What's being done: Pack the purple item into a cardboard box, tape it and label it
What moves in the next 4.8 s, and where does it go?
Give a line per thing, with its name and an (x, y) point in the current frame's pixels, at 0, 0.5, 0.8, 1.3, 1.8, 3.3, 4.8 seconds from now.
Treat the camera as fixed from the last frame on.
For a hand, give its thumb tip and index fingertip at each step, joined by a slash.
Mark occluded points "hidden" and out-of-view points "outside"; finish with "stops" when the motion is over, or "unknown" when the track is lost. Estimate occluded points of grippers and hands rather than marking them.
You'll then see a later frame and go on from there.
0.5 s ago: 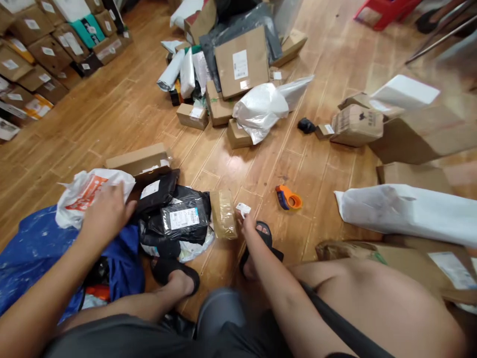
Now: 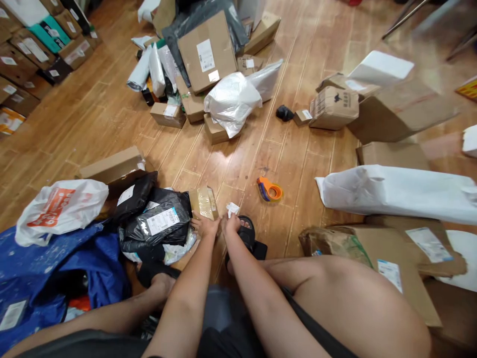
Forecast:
taped brown cardboard box: (203, 205) (194, 237) outside outside outside outside hidden
small printed paper slip: (233, 209) (229, 181) (201, 284) outside (175, 325) (140, 320) outside
left hand: (221, 218)/(193, 213) (192, 240)/(187, 228) outside/(114, 342) outside/(130, 352) outside outside unknown
right hand: (234, 208)/(234, 208) (231, 188)/(227, 182) (200, 327)/(195, 268) outside/(168, 322) outside/(166, 303) (147, 342)/(134, 348) outside

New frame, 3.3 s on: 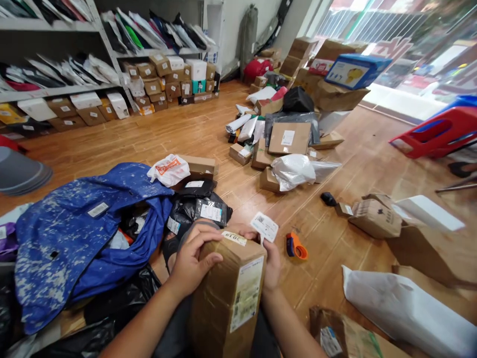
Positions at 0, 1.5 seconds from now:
taped brown cardboard box: (230, 293) (248, 295)
small printed paper slip: (264, 226) (283, 242)
left hand: (221, 255)/(222, 237) (209, 248)/(228, 245)
right hand: (263, 237)/(250, 238) (283, 253)/(263, 254)

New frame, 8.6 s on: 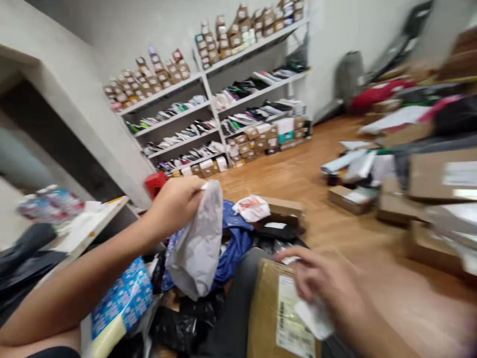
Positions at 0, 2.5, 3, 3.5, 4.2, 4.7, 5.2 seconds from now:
small printed paper slip: (313, 314) hidden (309, 304) stops
plain white plastic mailer bag: (198, 244) (272, 248) (261, 261) (261, 261) (264, 238) (272, 218) (272, 218)
stack of white label sheets: hidden (265, 213) (282, 230) (285, 232) (250, 208) (272, 250) (279, 249)
left hand: (207, 192)/(211, 201) (266, 199)/(265, 197) (278, 211)/(279, 214) (272, 222)/(274, 218) (241, 210)/(240, 208) (262, 266)/(259, 262) (237, 216)/(239, 219)
right hand: (294, 262)/(277, 257) (308, 228)/(313, 220) (297, 232)/(299, 247) (306, 237)/(306, 242) (306, 255)/(291, 243) (289, 254)/(294, 278) (295, 257)/(294, 271)

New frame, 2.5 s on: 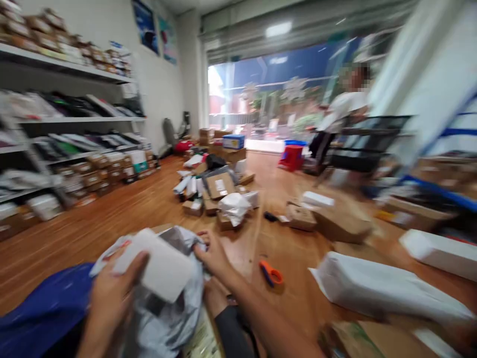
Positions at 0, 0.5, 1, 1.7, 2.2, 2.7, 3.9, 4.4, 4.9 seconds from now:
plain white plastic mailer bag: (170, 303) (168, 342) (168, 342) (165, 302) (182, 270) stops
stack of white label sheets: (155, 264) (175, 271) (177, 270) (132, 270) (175, 309) (182, 298) (187, 299) (184, 297) (186, 301)
left hand: (154, 245)/(148, 242) (167, 251)/(166, 253) (165, 269)/(162, 262) (118, 286)/(112, 281) (171, 349)/(167, 347) (111, 302)/(114, 304) (168, 283)/(159, 271) (145, 285)/(136, 286) (176, 338)/(188, 340)
right hand: (190, 251)/(190, 241) (189, 263)/(192, 277) (195, 261)/(193, 266) (199, 280)/(185, 279) (194, 296)/(203, 319) (197, 293)/(198, 309) (202, 294)/(201, 314) (204, 295)/(202, 314) (208, 293)/(207, 317)

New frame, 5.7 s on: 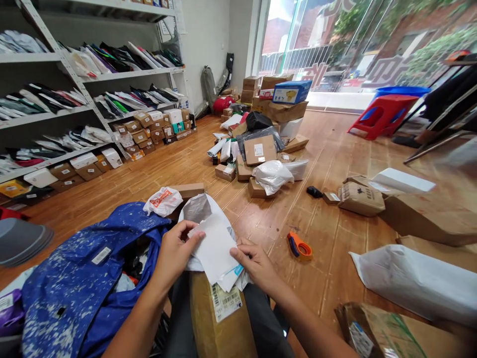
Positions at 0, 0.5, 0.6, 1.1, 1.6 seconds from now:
stack of white label sheets: (218, 249) (211, 241) (213, 245) (217, 245) (212, 242)
left hand: (203, 231)/(201, 230) (185, 220)/(185, 238) (177, 216)/(176, 228) (186, 239)/(196, 235) (178, 217)/(181, 210)
right hand: (230, 250)/(232, 266) (227, 253)/(227, 260) (228, 253)/(228, 259) (229, 252)/(231, 262) (229, 252)/(226, 258)

